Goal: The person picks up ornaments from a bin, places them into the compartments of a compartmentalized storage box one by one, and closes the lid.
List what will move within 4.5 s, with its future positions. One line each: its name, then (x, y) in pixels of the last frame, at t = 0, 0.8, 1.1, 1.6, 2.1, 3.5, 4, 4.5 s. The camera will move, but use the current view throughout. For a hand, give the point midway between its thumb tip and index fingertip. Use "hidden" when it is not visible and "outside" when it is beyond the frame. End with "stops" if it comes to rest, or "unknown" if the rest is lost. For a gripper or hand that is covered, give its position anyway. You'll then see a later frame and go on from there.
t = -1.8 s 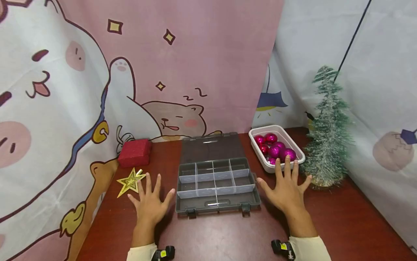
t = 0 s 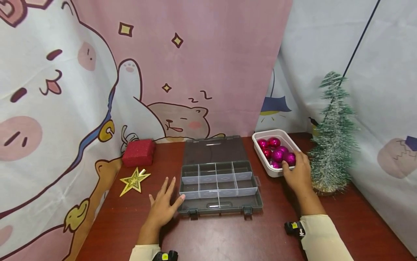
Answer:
magenta glitter ball ornament: (290, 158) (288, 155) (282, 151) (263, 149) (243, 157) (200, 163) (191, 166) (191, 169)
right hand: (294, 157) (294, 153) (289, 148) (274, 142) (248, 155) (204, 163) (196, 166) (195, 169)

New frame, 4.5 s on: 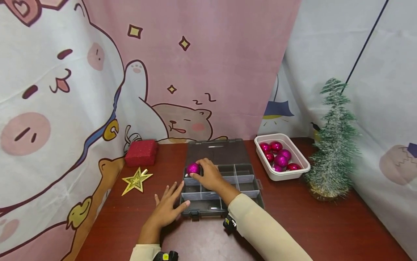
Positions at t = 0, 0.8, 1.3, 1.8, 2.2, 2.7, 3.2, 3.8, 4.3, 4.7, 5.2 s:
right hand: (197, 170) (196, 173) (199, 169) (220, 162) (248, 156) (274, 153) (283, 154) (284, 156) stops

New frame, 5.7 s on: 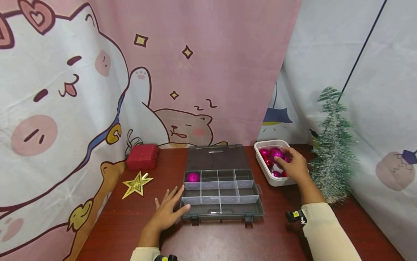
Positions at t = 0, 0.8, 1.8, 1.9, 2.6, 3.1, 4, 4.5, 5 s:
magenta glitter ball ornament: (278, 156) (257, 151) (221, 163) (220, 164) (213, 169) (209, 173) (208, 175) stops
right hand: (284, 154) (265, 148) (230, 160) (228, 161) (219, 165) (215, 169) (213, 173) (213, 175) (213, 176)

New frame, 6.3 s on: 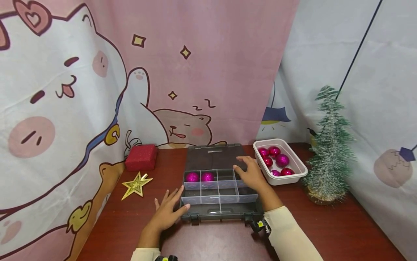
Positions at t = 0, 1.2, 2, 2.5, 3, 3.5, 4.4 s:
magenta glitter ball ornament: (275, 173) (275, 173) (275, 173) (276, 173) (276, 172) (275, 167) (274, 157)
right hand: (240, 162) (278, 163) (279, 170) (279, 173) (280, 173) (279, 167) (278, 157)

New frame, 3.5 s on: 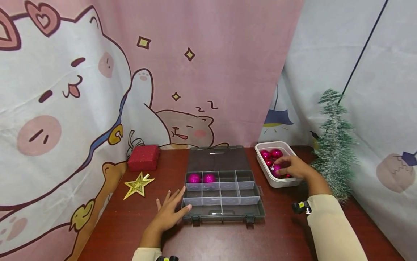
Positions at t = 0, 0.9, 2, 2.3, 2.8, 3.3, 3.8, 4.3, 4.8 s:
magenta glitter ball ornament: (277, 169) (276, 159) (252, 163) (247, 165) (240, 165) (233, 168) (227, 173) stops
right hand: (281, 169) (280, 159) (256, 163) (251, 164) (245, 164) (238, 168) (231, 172) stops

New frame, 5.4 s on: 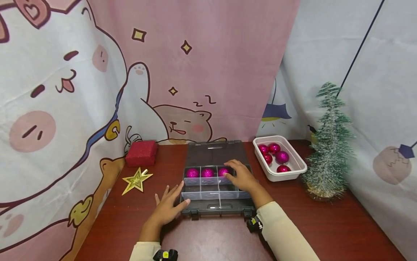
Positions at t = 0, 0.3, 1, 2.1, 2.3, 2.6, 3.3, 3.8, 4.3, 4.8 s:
right hand: (229, 170) (229, 169) (250, 154) (285, 148) (285, 148) (284, 151) (283, 153) (282, 154) stops

